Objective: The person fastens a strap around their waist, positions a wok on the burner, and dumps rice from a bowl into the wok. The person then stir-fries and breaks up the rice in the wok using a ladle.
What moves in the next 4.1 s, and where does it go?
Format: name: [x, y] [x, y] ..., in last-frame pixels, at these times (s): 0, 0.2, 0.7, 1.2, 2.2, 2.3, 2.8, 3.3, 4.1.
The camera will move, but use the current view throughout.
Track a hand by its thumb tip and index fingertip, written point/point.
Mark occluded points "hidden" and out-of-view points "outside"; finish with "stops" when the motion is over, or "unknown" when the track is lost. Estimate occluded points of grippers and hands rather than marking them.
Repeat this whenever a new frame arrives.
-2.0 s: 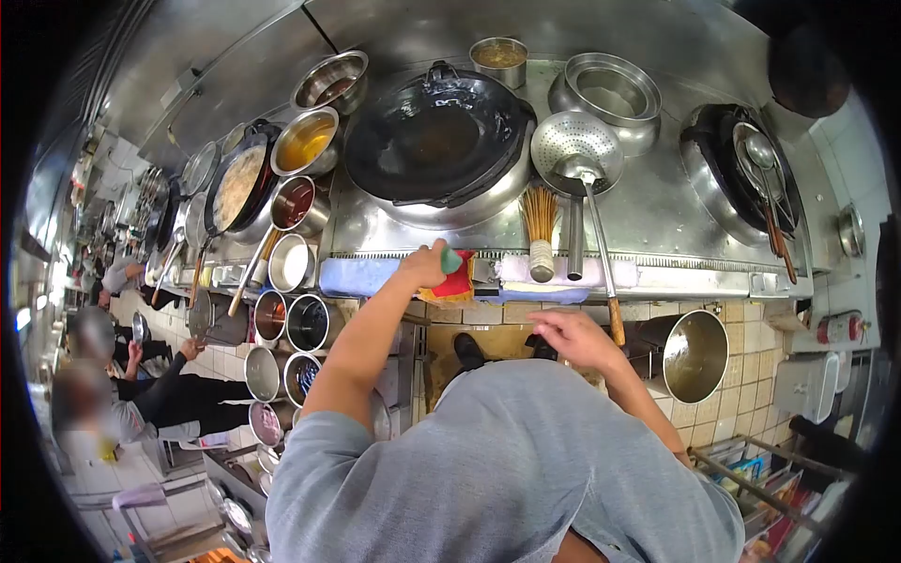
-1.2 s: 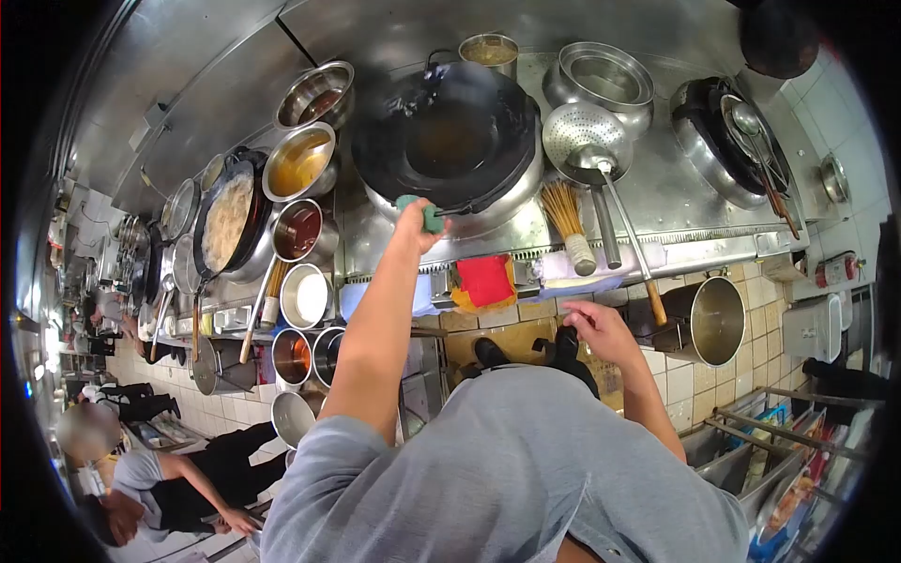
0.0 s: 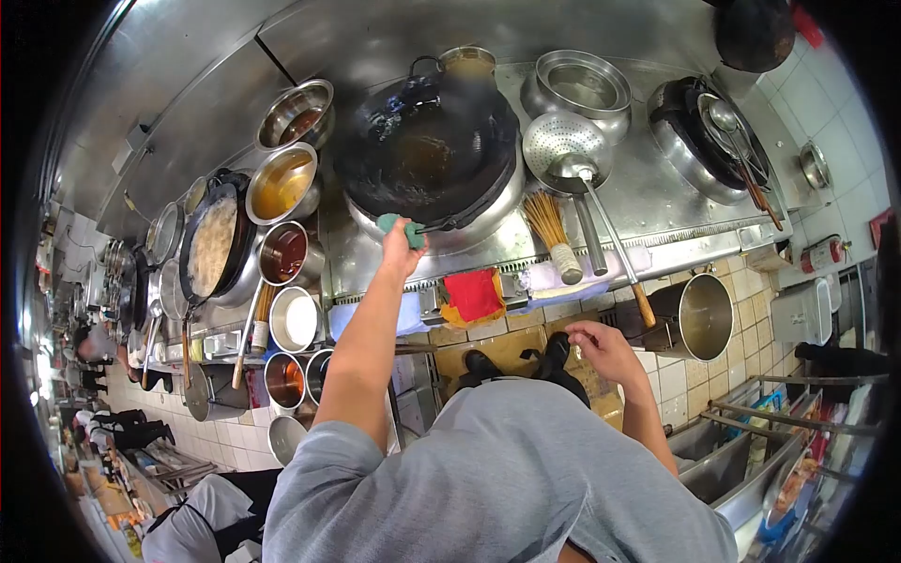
green cloth: [401, 229] [382, 232] [427, 230] [384, 192] [203, 139] [202, 144] [358, 215] [430, 238] [482, 291]
black wok: [427, 149] [411, 158] [423, 154] [371, 135] [239, 114] [241, 116] [362, 128] [428, 155] [423, 156]
long metal ladle with wooden grip: [610, 231] [610, 231] [610, 231] [610, 231] [606, 211] [606, 214] [607, 215] [605, 224] [495, 130]
left hand: [407, 217]/[408, 222] [390, 219]/[390, 225] [433, 216]/[433, 221] [382, 171]/[393, 176] [228, 124]/[217, 149] [226, 128]/[219, 150] [349, 194]/[352, 195] [427, 223]/[430, 226] [482, 316]/[467, 272]
right hand: [578, 339]/[571, 328] [578, 344]/[572, 333] [561, 325]/[551, 316] [610, 265]/[597, 262] [656, 292]/[648, 287] [657, 297]/[649, 291] [670, 258]/[660, 254] [627, 295]/[631, 279] [538, 232]/[530, 219]

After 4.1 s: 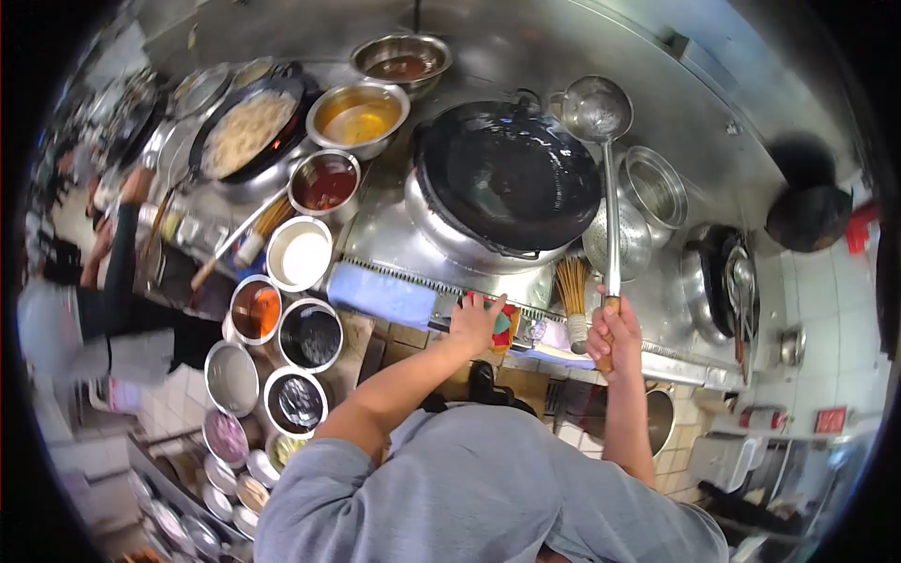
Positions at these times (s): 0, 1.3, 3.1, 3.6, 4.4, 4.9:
long metal ladle with wooden grip: [610, 204] [471, 128] [549, 130] [606, 204] [591, 262] [573, 220]
shallow steel bowl: hidden hidden outside [379, 352] [524, 157] [518, 117]
white rice with orange topping: hidden hidden outside [373, 348] [516, 165] [522, 189]
left hand: [490, 344]/[497, 299] [447, 529]/[451, 529] outside [379, 420]/[375, 406] [490, 158]/[484, 138] [480, 125]/[521, 106]
right hand: [606, 308]/[600, 292] [513, 171]/[506, 173] [600, 213]/[596, 211] [629, 294]/[630, 273] [629, 314]/[613, 309] [592, 300]/[602, 274]

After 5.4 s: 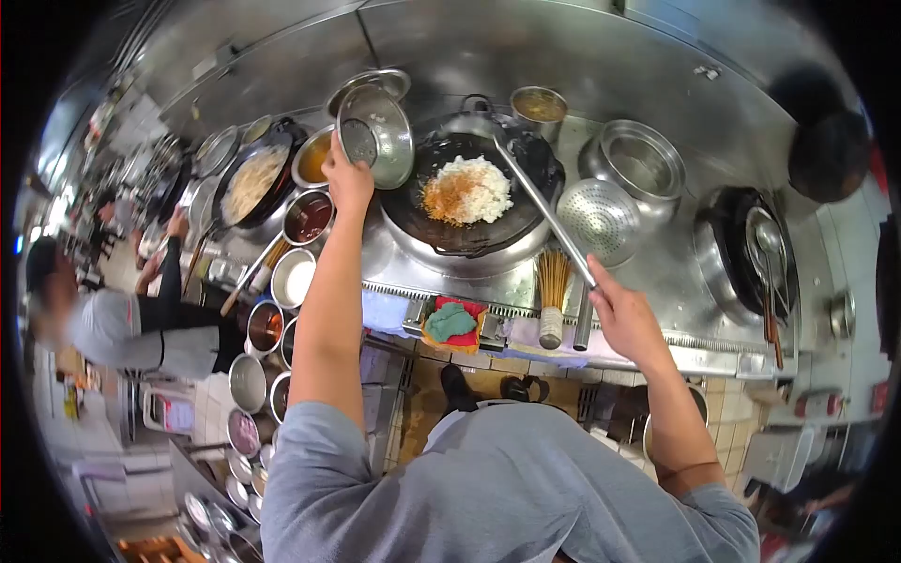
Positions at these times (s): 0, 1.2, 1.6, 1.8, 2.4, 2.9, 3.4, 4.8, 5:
black wok: [469, 183] [469, 183] [469, 183] [460, 180] [428, 222] [437, 191] [442, 201] [449, 181] [449, 181]
long metal ladle with wooden grip: [535, 200] [511, 191] [508, 217] [488, 172] [498, 316] [459, 255] [460, 222] [464, 179] [484, 206]
white rice with orange topping: [467, 191] [455, 198] [459, 189] [450, 185] [386, 228] [402, 185] [420, 155] [431, 176] [420, 179]
left hand: [355, 163]/[335, 130] [408, 513]/[400, 511] [453, 254]/[448, 249] [467, 254]/[463, 252] [462, 279]/[452, 277] [466, 273]/[459, 275] [471, 300]/[462, 303] [434, 320]/[432, 309] [413, 393]/[410, 391]
right hand: [591, 292]/[588, 255] [585, 247]/[572, 219] [564, 282]/[559, 256] [514, 255]/[518, 224] [584, 423]/[566, 363] [529, 349]/[520, 301] [515, 308]/[510, 271] [498, 239]/[498, 227] [529, 271]/[524, 259]

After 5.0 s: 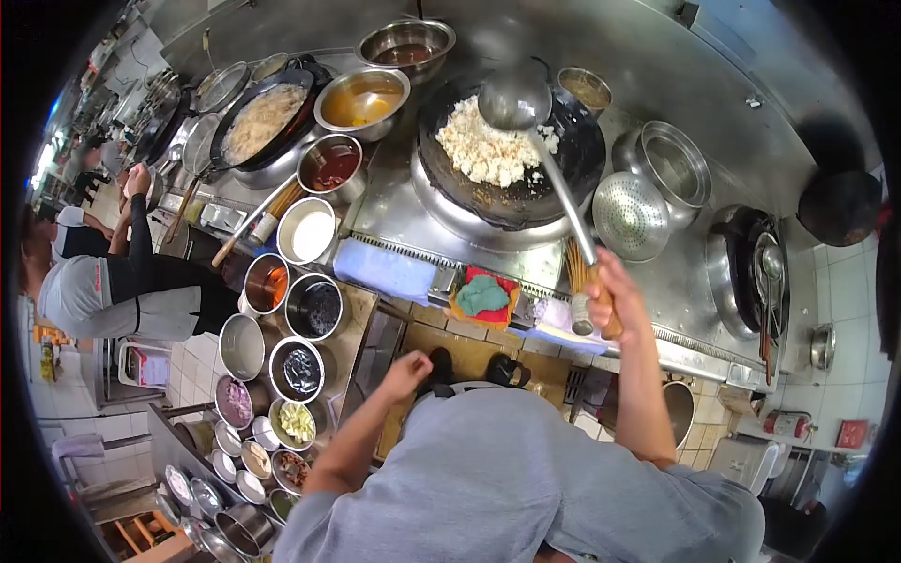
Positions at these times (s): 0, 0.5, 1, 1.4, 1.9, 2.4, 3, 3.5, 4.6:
black wok: [510, 149] [510, 149] [510, 149] [510, 149] [510, 149] [512, 140] [514, 142] [513, 143] [503, 178]
long metal ladle with wooden grip: [556, 186] [514, 177] [538, 158] [556, 156] [555, 188] [560, 230] [576, 164] [556, 190] [548, 212]
white rice with orange topping: [493, 142] [501, 146] [505, 144] [508, 143] [509, 149] [509, 130] [512, 135] [508, 158] [502, 115]
left hand: [431, 367]/[426, 364] [390, 383]/[393, 383] [410, 402]/[407, 395] [402, 406]/[388, 406] [480, 265]/[477, 258] [512, 226]/[506, 224] [512, 225]/[515, 220] [510, 225]/[505, 224] [535, 276]/[517, 278]
right hand: [596, 261]/[587, 247] [543, 225]/[541, 218] [553, 226]/[561, 210] [569, 227]/[576, 215] [584, 255]/[583, 242] [594, 287]/[590, 272] [582, 234]/[591, 212] [583, 270]/[580, 235] [601, 318]/[598, 274]

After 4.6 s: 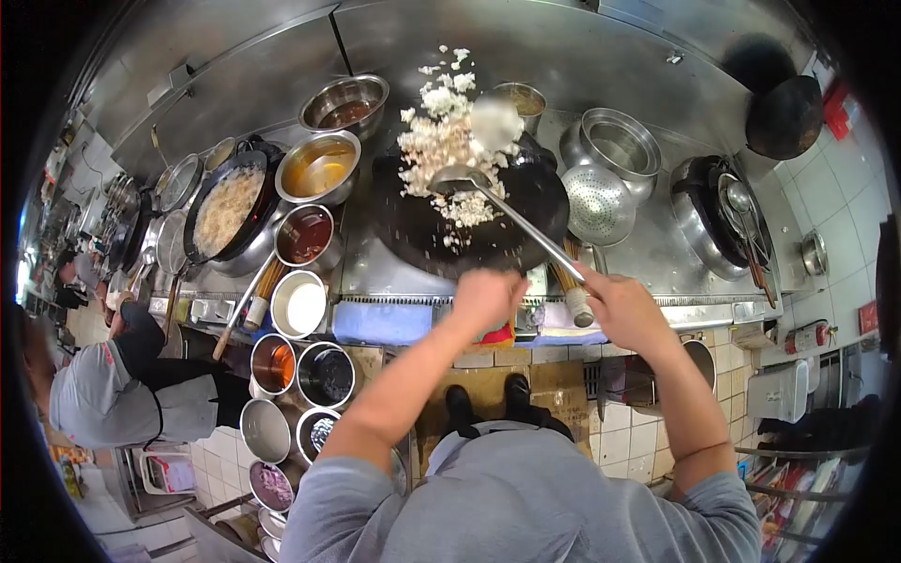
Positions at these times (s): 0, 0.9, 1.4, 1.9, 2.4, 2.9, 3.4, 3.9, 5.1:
black wok: [470, 205] [462, 176] stops
long metal ladle with wooden grip: [521, 222] [560, 252] [497, 178] [489, 170] [515, 195] [491, 219] [511, 196] [537, 192] [532, 208]
white rice with orange topping: [455, 148] [456, 172] [451, 175] [450, 180] [454, 178] [463, 172] stops
left hand: [525, 285]/[509, 292] [503, 248]/[491, 252] [495, 245]/[489, 243] [478, 334]/[477, 322] [422, 461]/[423, 465] [420, 399]/[424, 402] [422, 439]/[426, 448] [425, 412]/[428, 421] [488, 246]/[481, 247]
right hand: [597, 301]/[581, 263] [632, 319]/[616, 284] [535, 232]/[534, 208] [523, 225]/[523, 212] [562, 245]/[557, 232] [535, 247]/[530, 238] [544, 243]/[541, 226] [580, 256]/[576, 238] [581, 269]/[575, 252]

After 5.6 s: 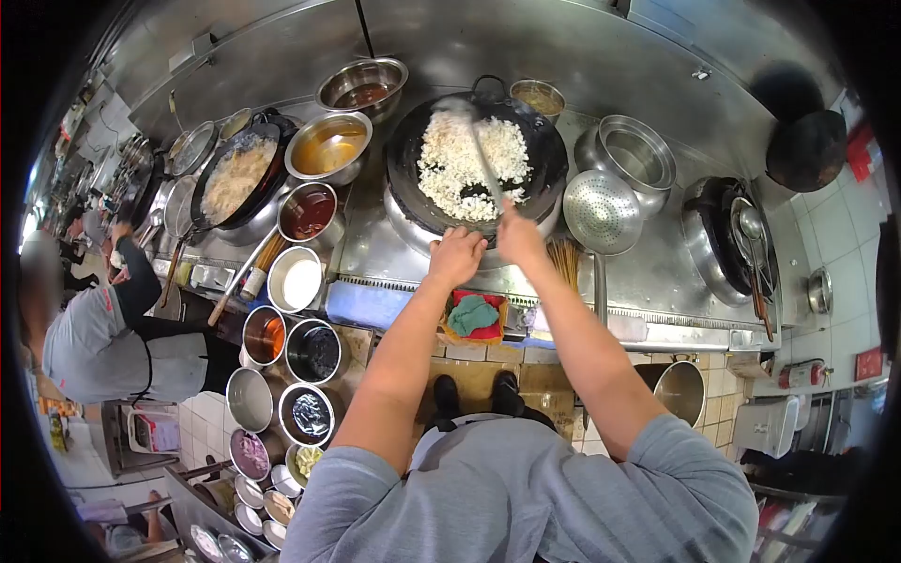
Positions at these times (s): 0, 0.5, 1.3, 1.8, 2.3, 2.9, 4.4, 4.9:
black wok: [476, 163] [474, 165] [473, 197] [465, 210] [465, 170] [469, 167] stops
long metal ladle with wooden grip: [484, 163] [489, 193] [514, 201] [569, 280] [557, 263] [500, 169] [496, 192] [523, 181]
white rice with orange topping: [472, 163] [477, 165] [466, 135] [448, 215] [447, 159] [447, 160] [462, 157] [455, 158]
left hand: [485, 243]/[477, 243] [489, 242]/[482, 244] [511, 299]/[498, 303] [520, 268]/[503, 271] [501, 250]/[490, 253] [493, 239]/[486, 239] [480, 243]/[480, 244] [477, 242]/[477, 242]
right hand: [507, 232]/[511, 201] [530, 272]/[531, 235] [577, 285]/[568, 253] [667, 353]/[648, 315] [632, 348]/[622, 307] [534, 221]/[537, 204] [530, 249]/[530, 234] [557, 247]/[560, 227]

